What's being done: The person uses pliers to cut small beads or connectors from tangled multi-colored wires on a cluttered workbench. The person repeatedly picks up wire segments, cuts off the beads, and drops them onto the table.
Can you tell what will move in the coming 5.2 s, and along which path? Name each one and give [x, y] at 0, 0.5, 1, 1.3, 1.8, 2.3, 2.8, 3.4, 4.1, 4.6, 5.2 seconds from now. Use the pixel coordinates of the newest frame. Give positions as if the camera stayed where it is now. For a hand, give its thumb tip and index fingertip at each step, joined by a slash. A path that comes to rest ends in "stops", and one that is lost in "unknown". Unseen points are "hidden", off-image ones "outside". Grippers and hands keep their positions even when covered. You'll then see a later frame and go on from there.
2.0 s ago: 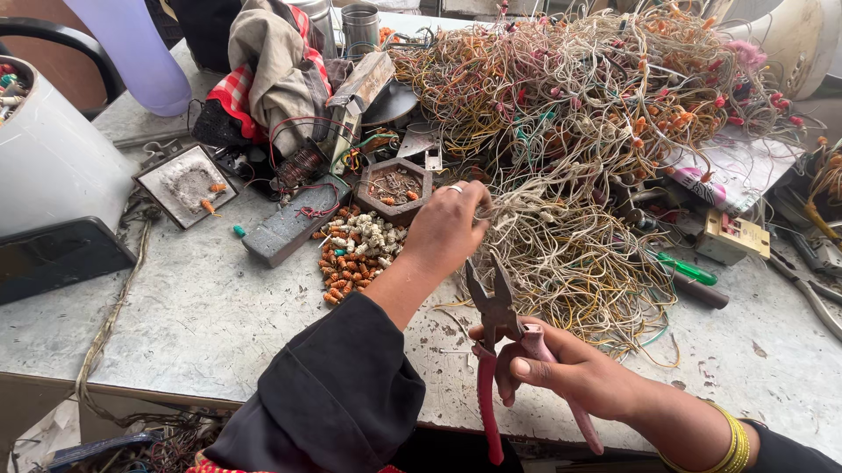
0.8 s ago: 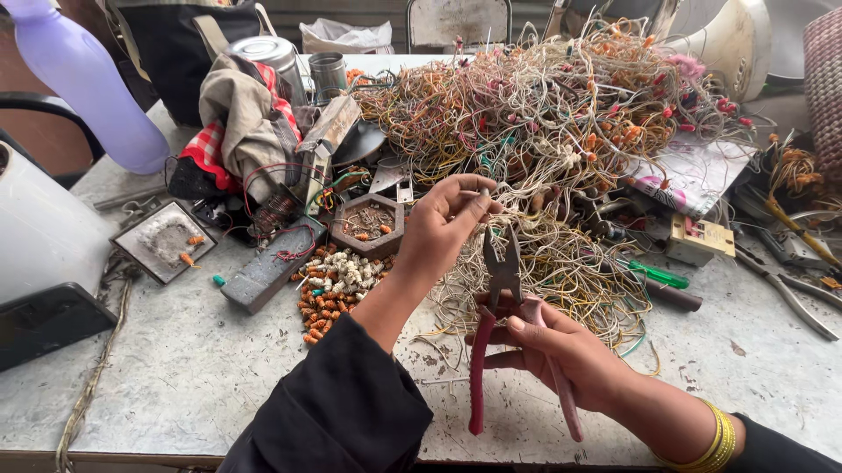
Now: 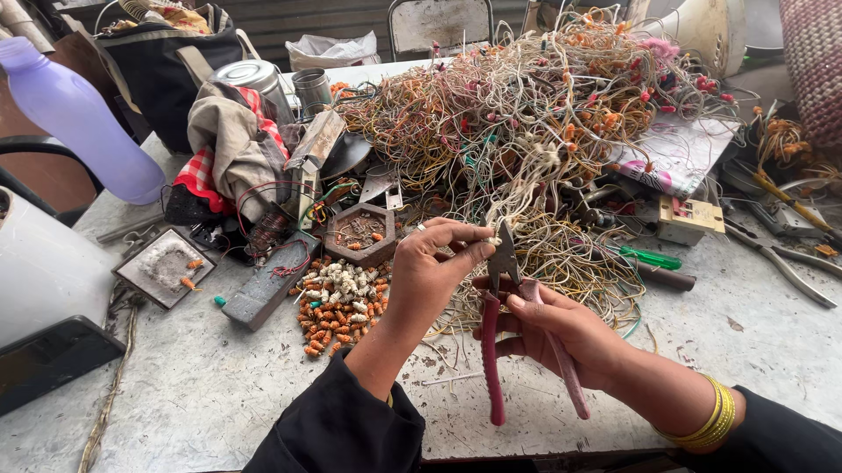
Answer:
red and pink handled pliers: [512, 300] [520, 304] [513, 293] [529, 281] [531, 289] [531, 285] [525, 285] [522, 289] [525, 280] [517, 295] [512, 296]
bunch of white wires with beads: [516, 208] [518, 208] [486, 187] [498, 178] [515, 184] [519, 189] [517, 196] [514, 202] [472, 231] [490, 214] [482, 220]
left hand: [491, 248]/[491, 234] [496, 250]/[495, 237] [436, 203]/[442, 192] [465, 217]/[471, 206] [491, 235]/[498, 214] [501, 249]/[500, 229] [502, 251]/[499, 235] [495, 248]/[495, 234] [357, 263]/[345, 254] [478, 238]/[473, 226] [471, 243]/[459, 231]
right hand: [516, 294]/[480, 281] [517, 294]/[483, 281] [509, 305]/[500, 271] [523, 299]/[525, 265] [523, 309]/[530, 266] [520, 308]/[526, 261] [521, 308]/[523, 247] [508, 310]/[500, 278] [526, 276]/[513, 274] [518, 294]/[503, 287] [513, 296]/[502, 289]

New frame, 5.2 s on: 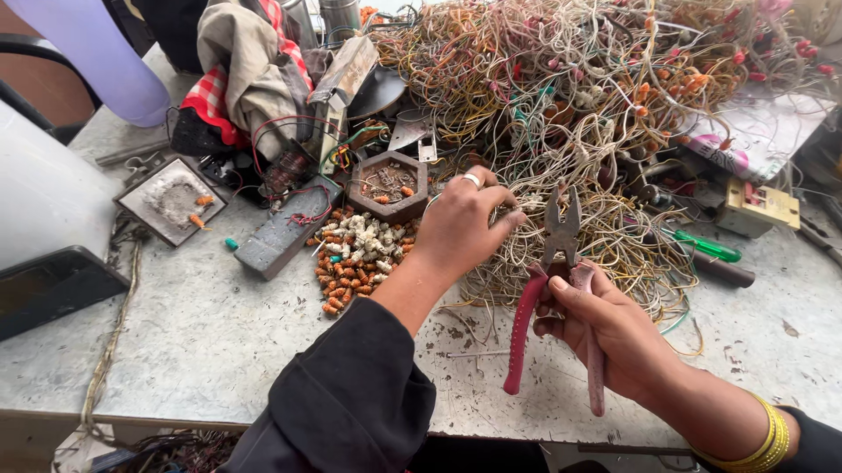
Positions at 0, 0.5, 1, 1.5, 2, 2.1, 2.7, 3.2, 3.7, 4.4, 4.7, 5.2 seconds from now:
red and pink handled pliers: [560, 279] [536, 298] [530, 303] [537, 299] [539, 298] [547, 293] [552, 281] [568, 277] [575, 276] [560, 282] stops
bunch of white wires with beads: [546, 192] [564, 189] [568, 186] [572, 188] [606, 200] [614, 206] [648, 203] [649, 202] [642, 208] [567, 189] [570, 191] [558, 191]
left hand: [522, 216]/[509, 201] [498, 183]/[504, 181] [521, 202]/[518, 186] [514, 204]/[522, 194] [542, 222]/[549, 212] [556, 236]/[552, 218] [557, 233]/[564, 212] [562, 237]/[554, 215] [564, 236]/[561, 218] [509, 198]/[510, 178] [519, 209]/[524, 190] [507, 196]/[514, 171]
right hand: [562, 279]/[549, 270] [541, 311]/[521, 286] [538, 316]/[516, 297] [543, 314]/[523, 294] [546, 313]/[523, 290] [554, 304]/[530, 280] [561, 300]/[548, 248] [561, 304]/[563, 240] [557, 298]/[559, 251] [558, 313]/[557, 277] [557, 314]/[557, 279] [562, 308]/[563, 280]

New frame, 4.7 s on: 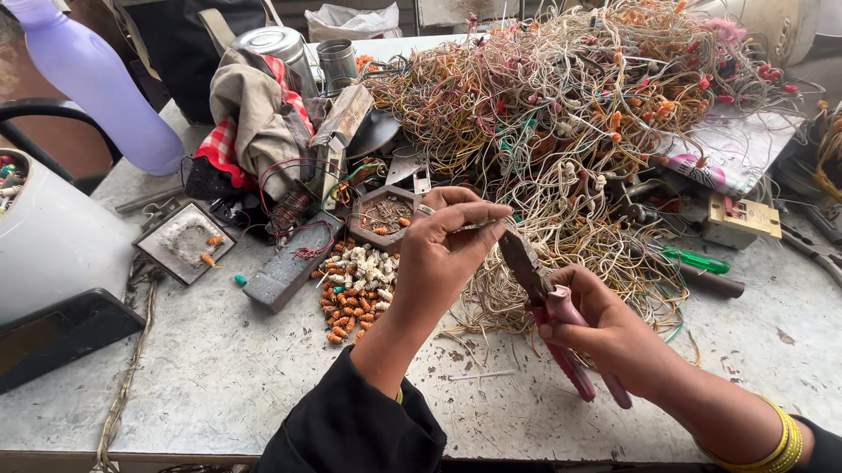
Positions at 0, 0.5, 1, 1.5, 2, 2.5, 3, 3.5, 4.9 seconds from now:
red and pink handled pliers: [549, 297] [545, 292] [546, 290] [552, 287] [543, 275] [537, 274] [534, 269] [543, 274] [561, 264]
bunch of white wires with beads: [542, 210] [533, 210] [528, 203] [548, 202] [562, 202] [549, 201] [544, 202] [551, 208] [510, 251]
left hand: [501, 228]/[504, 210] [489, 217]/[494, 193] [489, 213]/[480, 171] [511, 229]/[516, 210] [516, 235]/[513, 217] [505, 231]/[504, 218] [506, 233]/[504, 222] [513, 235]/[511, 224] [503, 287]/[477, 257]
right hand: [547, 327]/[545, 293] [552, 320]/[551, 293] [559, 321]/[556, 290] [562, 317]/[560, 285] [547, 314]/[547, 264] [547, 319]/[541, 259] [543, 308]/[540, 247] [537, 305]/[526, 295] [557, 287]/[527, 274]

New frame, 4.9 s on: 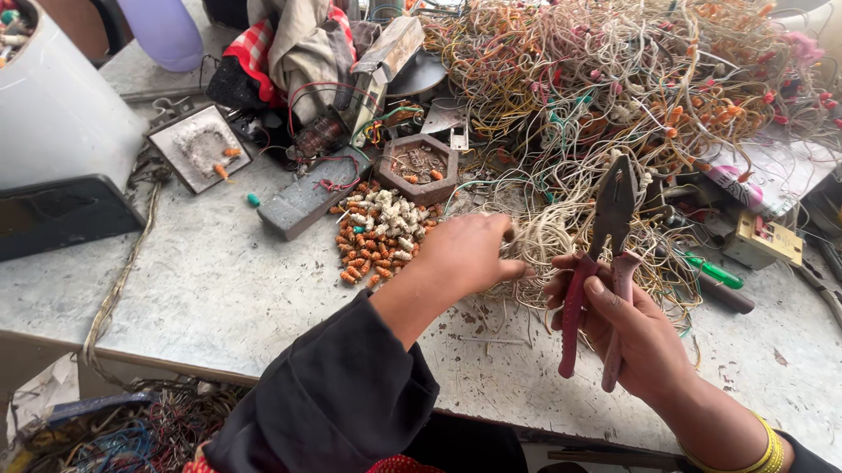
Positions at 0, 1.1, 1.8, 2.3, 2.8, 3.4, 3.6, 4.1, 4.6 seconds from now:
red and pink handled pliers: [603, 260] [605, 259] [628, 257] [649, 246] [648, 241] [595, 265] [589, 269] [584, 273] [583, 276]
bunch of white wires with beads: [547, 236] [569, 237] [575, 252] [578, 258] [557, 225] [569, 199] [599, 194] [621, 208] [620, 199]
left hand: [533, 272]/[509, 236] [555, 236]/[540, 242] [565, 261]/[588, 250] [576, 265]/[582, 248] [535, 191]/[531, 186] [544, 180]/[545, 166] [558, 189]/[557, 171] [581, 212]/[586, 191] [577, 201]/[573, 187]
right hand: [595, 282]/[561, 263] [602, 276]/[576, 262] [623, 278]/[592, 257] [643, 263]/[609, 247] [633, 262]/[608, 236] [590, 291]/[584, 262] [582, 297]/[580, 264] [573, 298]/[570, 276] [576, 306]/[578, 296]

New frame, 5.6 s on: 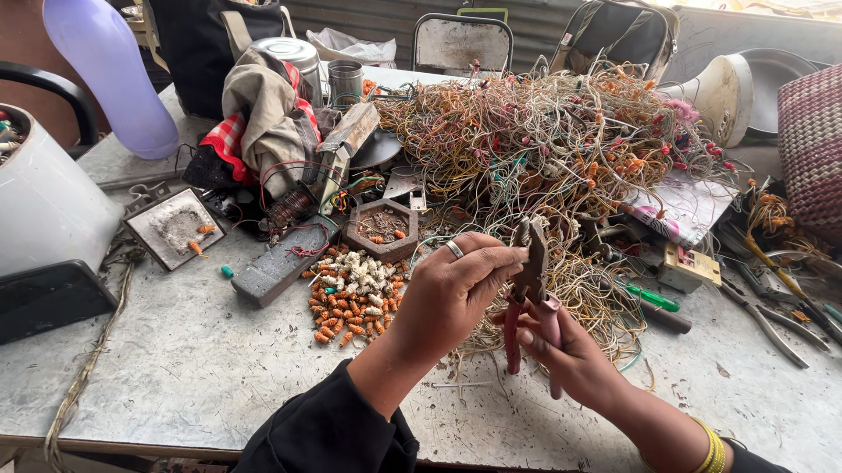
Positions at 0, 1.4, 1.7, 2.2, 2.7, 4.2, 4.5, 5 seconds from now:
red and pink handled pliers: [531, 298] [505, 322] [513, 319] [521, 310] [527, 317] [531, 309] [518, 317] [508, 321]
bunch of white wires with beads: [542, 239] [525, 246] [536, 257] [553, 263] [547, 270] [469, 272] [469, 268] [476, 261]
left hand: [514, 270]/[519, 253] [488, 243]/[489, 235] [501, 259]/[504, 246] [511, 269]/[513, 255] [519, 276]/[518, 264] [451, 276]/[444, 272] [453, 267]/[441, 266] [456, 262]/[449, 255]
right hand: [526, 334]/[515, 301] [519, 344]/[496, 325] [529, 341]/[503, 305] [537, 335]/[517, 281] [513, 336]/[501, 327] [527, 330]/[504, 301] [517, 339]/[494, 307] [511, 342]/[486, 312]

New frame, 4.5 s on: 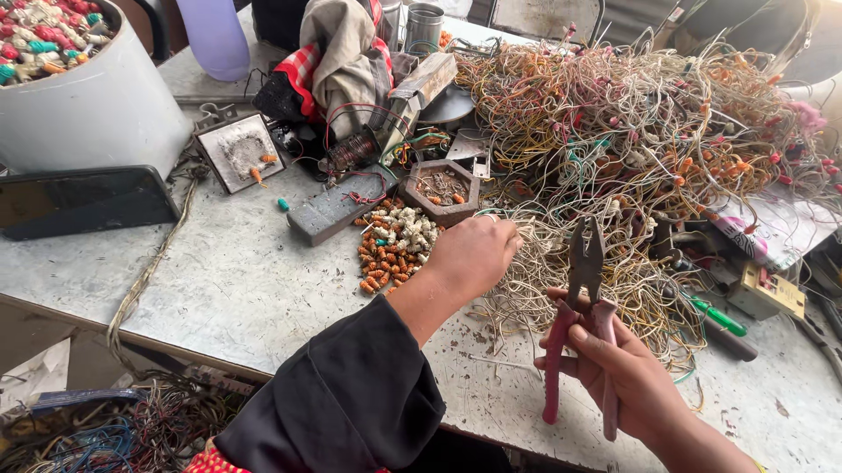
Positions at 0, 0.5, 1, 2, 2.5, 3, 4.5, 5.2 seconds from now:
red and pink handled pliers: [583, 307] [571, 309] [566, 311] [560, 316] [576, 315] [578, 310] [588, 321] [576, 324]
bunch of white wires with beads: [537, 247] [547, 240] [572, 220] [594, 236] [620, 245] [619, 245] [621, 256] [602, 258]
left hand: [519, 242]/[507, 239] [525, 237]/[519, 229] [545, 212]/[537, 200] [558, 225]/[560, 215] [569, 260]/[590, 250] [576, 252]/[586, 241] [588, 275]/[597, 258] [595, 274]/[585, 262]
right hand: [578, 329]/[556, 292] [572, 331]/[547, 295] [573, 331]/[538, 302] [569, 342]/[542, 299] [586, 341]/[555, 304] [580, 339]/[551, 304] [581, 331]/[553, 330] [564, 345]/[537, 335]

